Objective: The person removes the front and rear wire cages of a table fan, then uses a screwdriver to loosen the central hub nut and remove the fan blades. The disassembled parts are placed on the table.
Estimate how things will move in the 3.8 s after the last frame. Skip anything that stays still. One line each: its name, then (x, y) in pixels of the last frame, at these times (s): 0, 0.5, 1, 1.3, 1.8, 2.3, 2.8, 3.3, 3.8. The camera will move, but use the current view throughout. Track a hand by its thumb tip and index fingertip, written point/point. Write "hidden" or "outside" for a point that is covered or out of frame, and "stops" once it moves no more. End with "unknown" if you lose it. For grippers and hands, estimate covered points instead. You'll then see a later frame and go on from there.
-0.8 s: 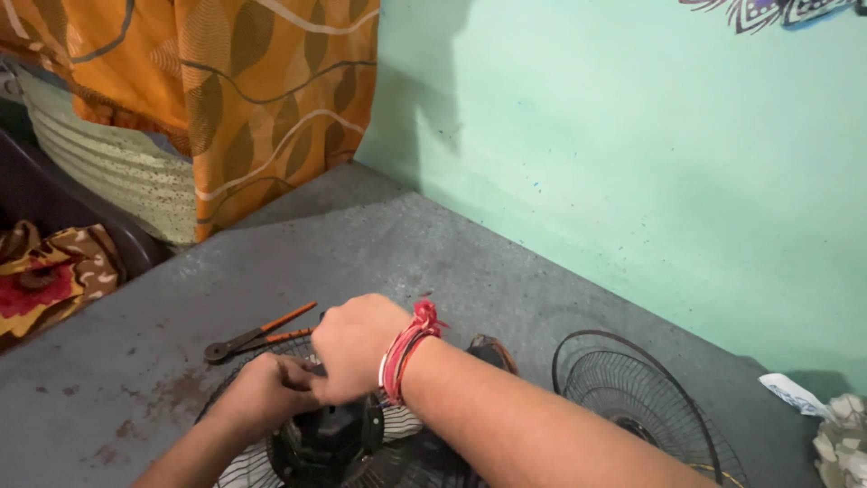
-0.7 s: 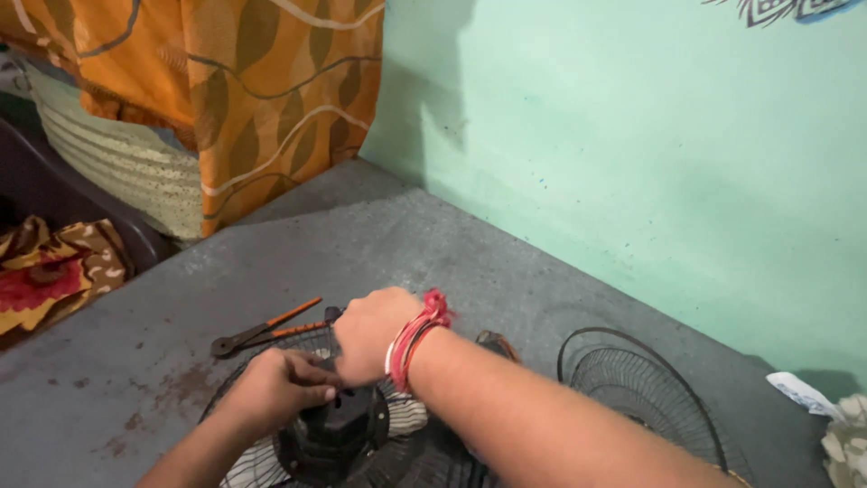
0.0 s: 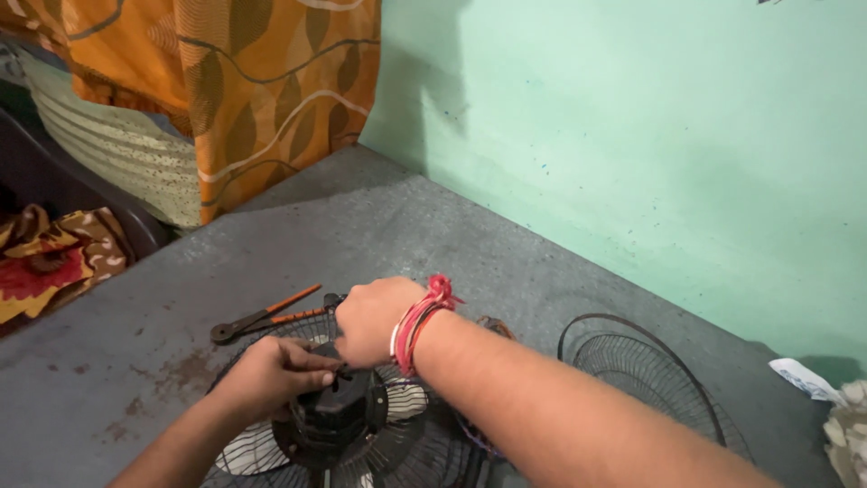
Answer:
right hand: (335, 348)/(361, 336) (335, 364)/(334, 347) (348, 365)/(359, 342) (342, 365)/(352, 349) (350, 360)/(344, 348) (340, 369)/(350, 354) (337, 364)/(345, 354) (338, 365)/(345, 352) (344, 379)/(364, 352)

